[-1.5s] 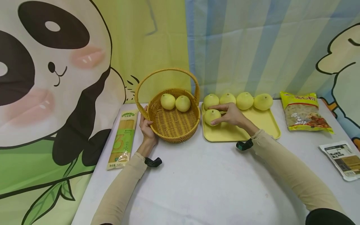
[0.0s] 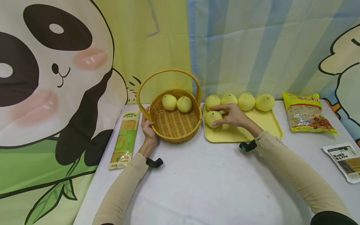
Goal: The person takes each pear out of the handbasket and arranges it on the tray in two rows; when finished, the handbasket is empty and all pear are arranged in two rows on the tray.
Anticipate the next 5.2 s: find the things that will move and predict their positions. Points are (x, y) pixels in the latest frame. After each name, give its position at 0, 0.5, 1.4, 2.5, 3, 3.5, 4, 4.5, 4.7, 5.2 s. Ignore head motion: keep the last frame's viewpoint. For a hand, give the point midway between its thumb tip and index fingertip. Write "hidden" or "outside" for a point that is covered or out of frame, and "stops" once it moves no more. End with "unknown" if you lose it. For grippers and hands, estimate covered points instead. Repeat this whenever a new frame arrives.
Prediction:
yellow-green pear: (184, 104) (184, 104) (184, 104) (180, 107) (179, 109) (179, 110) (190, 115) (214, 108) (223, 106) (234, 104)
right hand: (211, 116) (203, 109) (176, 98) (176, 106) (175, 109) (173, 110) (184, 114) (208, 107) (217, 104) (229, 101)

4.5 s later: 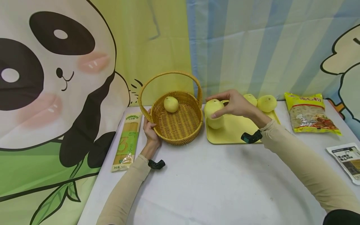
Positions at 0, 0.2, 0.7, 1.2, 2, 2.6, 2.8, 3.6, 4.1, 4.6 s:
yellow-green pear: (214, 109) (223, 107) (234, 105) (237, 115) (233, 118) stops
right hand: (209, 108) (218, 105) (230, 103) (232, 112) (230, 117) (232, 113) (231, 108) (192, 106) (176, 99) (171, 97)

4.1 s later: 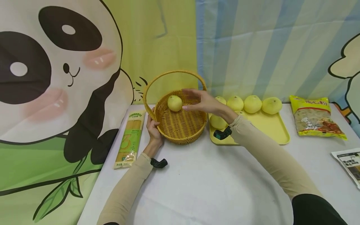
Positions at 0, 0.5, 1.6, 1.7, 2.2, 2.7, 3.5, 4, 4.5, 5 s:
yellow-green pear: (175, 103) (175, 103) (173, 107) (173, 107) (173, 110) (170, 111) (186, 116) (211, 114) (237, 109) (261, 106)
right hand: (181, 99) (176, 96) (172, 104) (171, 104) (168, 109) (165, 110) (181, 114) (208, 111) (236, 105) (262, 100)

